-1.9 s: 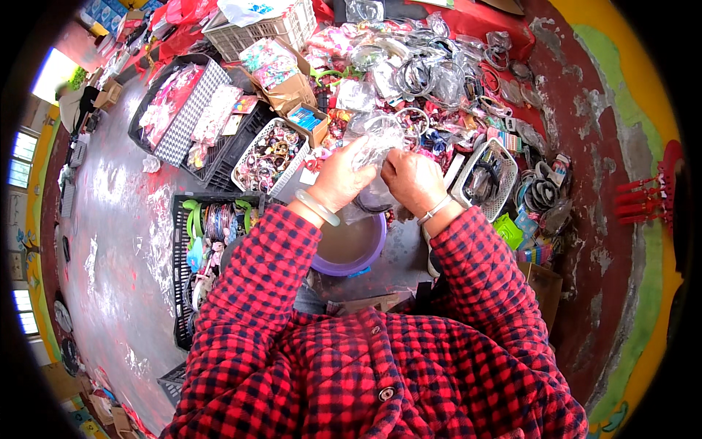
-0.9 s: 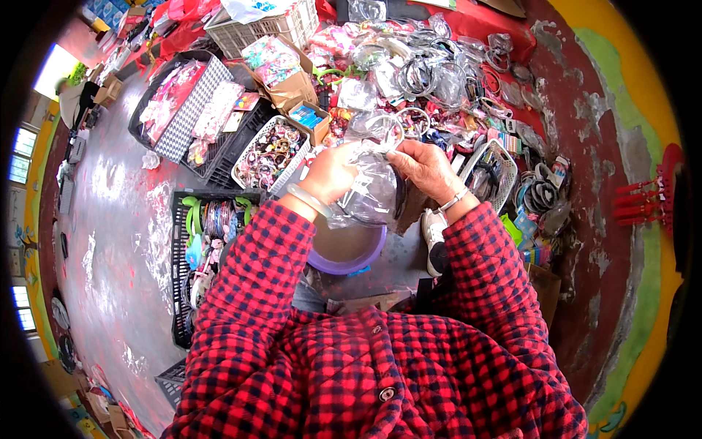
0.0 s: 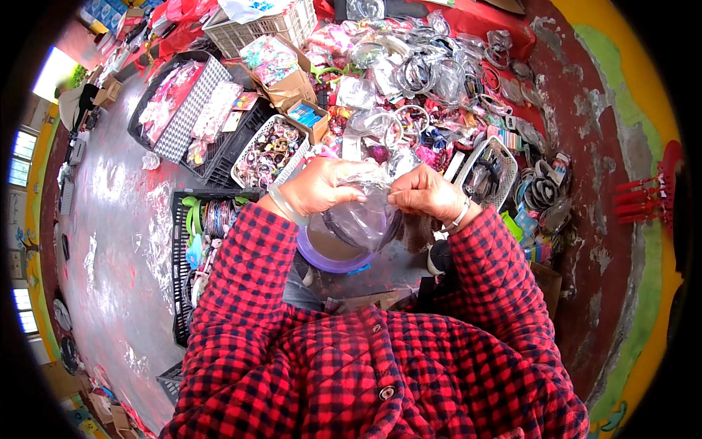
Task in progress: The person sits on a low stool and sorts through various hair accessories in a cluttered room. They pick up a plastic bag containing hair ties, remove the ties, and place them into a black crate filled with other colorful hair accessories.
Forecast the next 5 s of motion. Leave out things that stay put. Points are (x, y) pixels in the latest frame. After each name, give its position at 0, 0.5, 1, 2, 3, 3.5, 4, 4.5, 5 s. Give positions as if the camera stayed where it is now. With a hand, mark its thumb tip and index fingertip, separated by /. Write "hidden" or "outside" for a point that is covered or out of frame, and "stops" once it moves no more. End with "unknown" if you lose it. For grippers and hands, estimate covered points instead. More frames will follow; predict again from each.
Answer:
clear plastic bag: (363, 206) (362, 211) (360, 198) (376, 231) (383, 189) (390, 175) (374, 123) (375, 122) (362, 118)
bunch of thin dark headbands: (360, 216) (360, 219) (359, 205) (373, 242) (370, 204) (381, 179) (315, 129) (319, 122) (347, 120)
grey-brown cleaning cloth: (415, 230) (421, 235) (417, 214) (437, 247) (407, 218) (418, 211) (441, 187) (472, 181) (399, 187)
left hand: (359, 198)/(375, 170) (359, 190)/(372, 170) (355, 173)/(364, 158) (353, 212)/(374, 189) (384, 161)/(398, 163) (378, 173)/(379, 142) (294, 121)/(297, 115) (286, 118)/(291, 99) (336, 128)/(320, 114)
right hand: (392, 200)/(409, 212) (406, 185)/(421, 203) (395, 175)/(406, 184) (455, 180)/(458, 206) (425, 155)/(436, 178) (427, 154)/(441, 177) (504, 130)/(503, 154) (499, 124)/(503, 137) (378, 142)/(390, 126)

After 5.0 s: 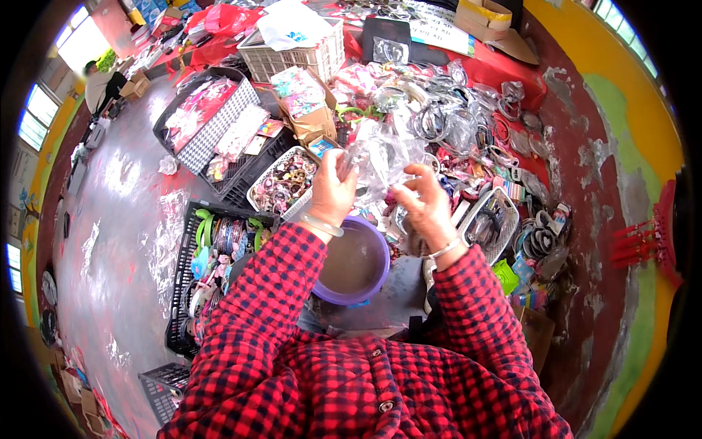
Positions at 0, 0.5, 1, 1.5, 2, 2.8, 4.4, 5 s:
clear plastic bag: (382, 162) (391, 187) (389, 166) (393, 157) (383, 163) (385, 163) (380, 175) (385, 192)
bunch of thin dark headbands: (367, 162) (385, 174) (371, 166) (375, 161) (362, 162) (355, 165) (326, 168) (331, 184)
grey-brown cleaning cloth: (408, 228) (420, 228) (413, 248) (394, 247) (395, 241) (413, 246) (464, 230) (464, 224)
left hand: (357, 169)/(344, 154) (365, 182)/(361, 163) (361, 182)/(361, 175) (367, 179)/(363, 177) (350, 171)/(352, 167) (341, 167)/(346, 163) (311, 165)/(312, 162) (313, 176)/(312, 176)
right hand: (394, 186)/(406, 173) (417, 180)/(417, 178) (391, 193)/(401, 202) (381, 194)/(392, 209) (398, 191)/(398, 203) (393, 199)/(410, 200) (466, 184)/(472, 181) (465, 190)/(471, 194)

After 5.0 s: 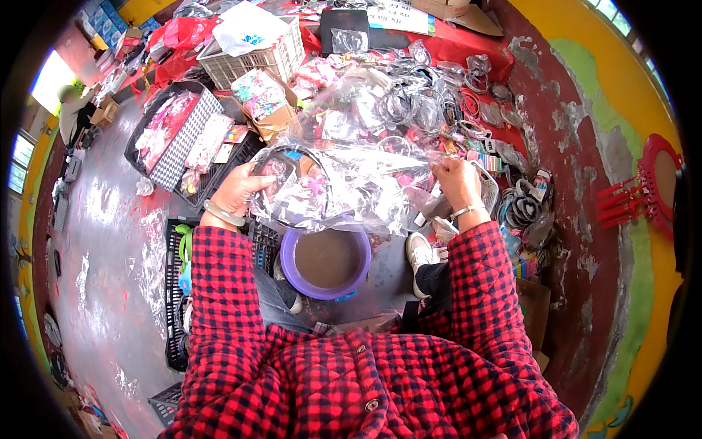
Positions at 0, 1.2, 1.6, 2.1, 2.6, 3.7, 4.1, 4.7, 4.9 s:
clear plastic bag: (349, 181) (343, 161) (346, 163) (342, 167) (360, 187) (368, 188) (354, 162) (337, 142) (327, 148)
bunch of thin dark headbands: (293, 181) (288, 163) (296, 168) (306, 162) (332, 174) (359, 189) (398, 137) (434, 110) (426, 110)
grey-brown cleaning cloth: (437, 203) (401, 223) (422, 213) (407, 239) (408, 234) (404, 231) (416, 208) (430, 194) (424, 192)
left hand: (274, 176)/(274, 175) (263, 148)/(269, 145) (273, 151)/(276, 149) (282, 150)/(280, 143) (312, 168)/(313, 150) (322, 169)/(330, 164) (283, 157)/(291, 161) (258, 159)/(266, 160) (260, 165)/(266, 163)
right hand: (433, 167)/(440, 171) (405, 165)/(410, 146) (400, 169)/(402, 166) (391, 189)/(376, 194) (390, 198)/(370, 175) (385, 188)/(385, 166) (433, 148)/(432, 146) (465, 138)/(459, 139) (454, 135)/(450, 135)

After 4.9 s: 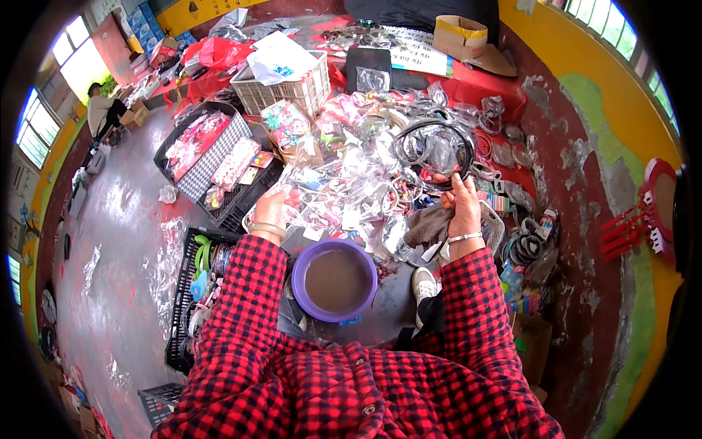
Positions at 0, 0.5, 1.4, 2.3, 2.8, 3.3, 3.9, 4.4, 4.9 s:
clear plastic bag: (346, 181) (309, 179) (168, 245) stops
bunch of thin dark headbands: (433, 151) (429, 157) (398, 172) (359, 207) (365, 199) (372, 204) (373, 203) (361, 212) (375, 218)
grey-brown cleaning cloth: (428, 225) (427, 231) (406, 241) (371, 264) (377, 257) (383, 256) (385, 255) stops
left hand: (284, 190)/(289, 188) (235, 209)/(239, 208) (169, 219)/(172, 219) (346, 201)/(353, 195) (366, 233)/(371, 226) (371, 238)/(373, 229) (359, 216)/(362, 225) (332, 196)/(349, 199) (372, 236)/(378, 225)
right hand: (457, 174)/(454, 174) (455, 175)/(448, 173) (419, 182)/(416, 185) (356, 240)/(359, 224) (373, 216)/(372, 213) (375, 218)/(376, 218) (381, 211)/(380, 211) (386, 208)/(377, 215) (387, 206)/(385, 213)

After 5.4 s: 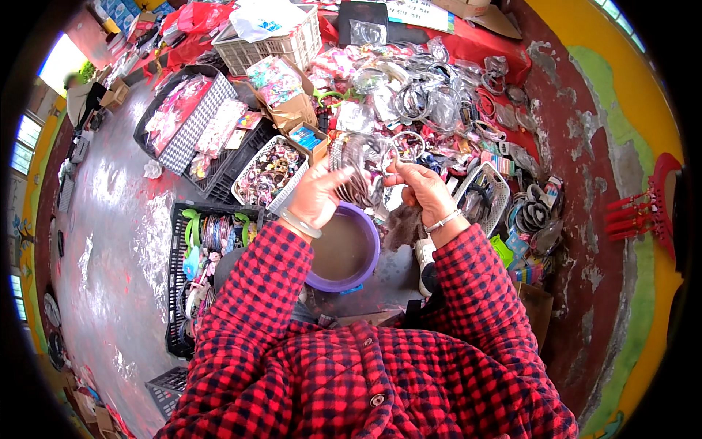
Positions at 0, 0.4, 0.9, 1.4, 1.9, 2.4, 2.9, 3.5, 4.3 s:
bunch of thin dark headbands: (360, 173) (342, 174) (345, 171) (319, 139) (346, 152) (342, 172) (347, 166) (349, 168) (355, 181)
grey-brown cleaning cloth: (401, 225) (400, 231) (405, 228) (430, 197) (376, 204) (371, 202) (360, 219) (359, 225) (369, 234)
left hand: (350, 170)/(357, 158) (322, 156)/(335, 149) (338, 166)/(347, 162) (303, 162)/(311, 152) (355, 181)/(353, 169) (341, 166)/(334, 164) (345, 168)/(341, 159) (321, 154)/(335, 149) (316, 146)/(336, 157)
right hand: (397, 166)/(391, 171) (368, 205)/(367, 192) (385, 188)/(386, 175) (442, 185)/(445, 185) (379, 189)/(371, 160) (374, 212)/(359, 175) (369, 203)/(367, 186) (361, 205)/(372, 199) (369, 233)/(378, 222)

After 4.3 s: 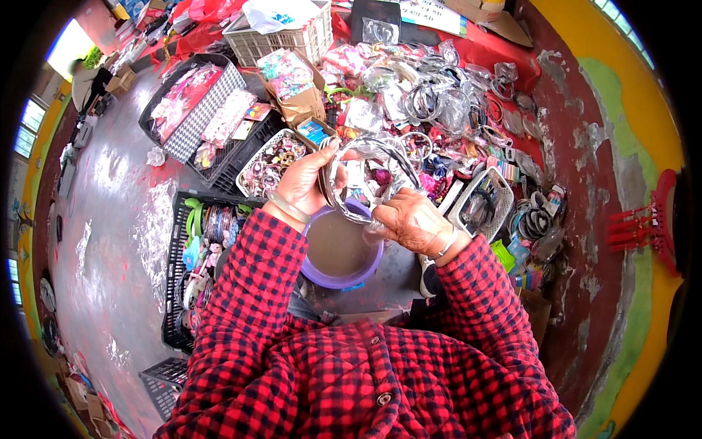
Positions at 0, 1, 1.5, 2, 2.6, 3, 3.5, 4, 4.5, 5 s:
bunch of thin dark headbands: (367, 178) (320, 150) (334, 156) (355, 159) (366, 163) (387, 182) (371, 180) (356, 158) (362, 160) (349, 165)
grey-brown cleaning cloth: (378, 232) (429, 196) (402, 165) (385, 188) (406, 189) (427, 189) (458, 169) (387, 187) (382, 203) (381, 192)
left hand: (331, 140)/(350, 152) (299, 140)/(308, 142) (366, 174)/(367, 166) (377, 189)/(386, 182) (384, 211)/(391, 207) (390, 230)/(392, 226) (382, 221)/(386, 217) (379, 182)/(385, 178) (371, 182)/(377, 178) (380, 185)/(387, 179)
right hand: (379, 230)/(389, 220) (442, 175)/(436, 171) (447, 153)/(410, 147) (400, 170)/(386, 168) (427, 154)/(411, 154) (446, 148)/(435, 154) (480, 146)/(466, 146) (404, 170)/(386, 160) (409, 211)/(374, 168) (391, 183)/(383, 164)

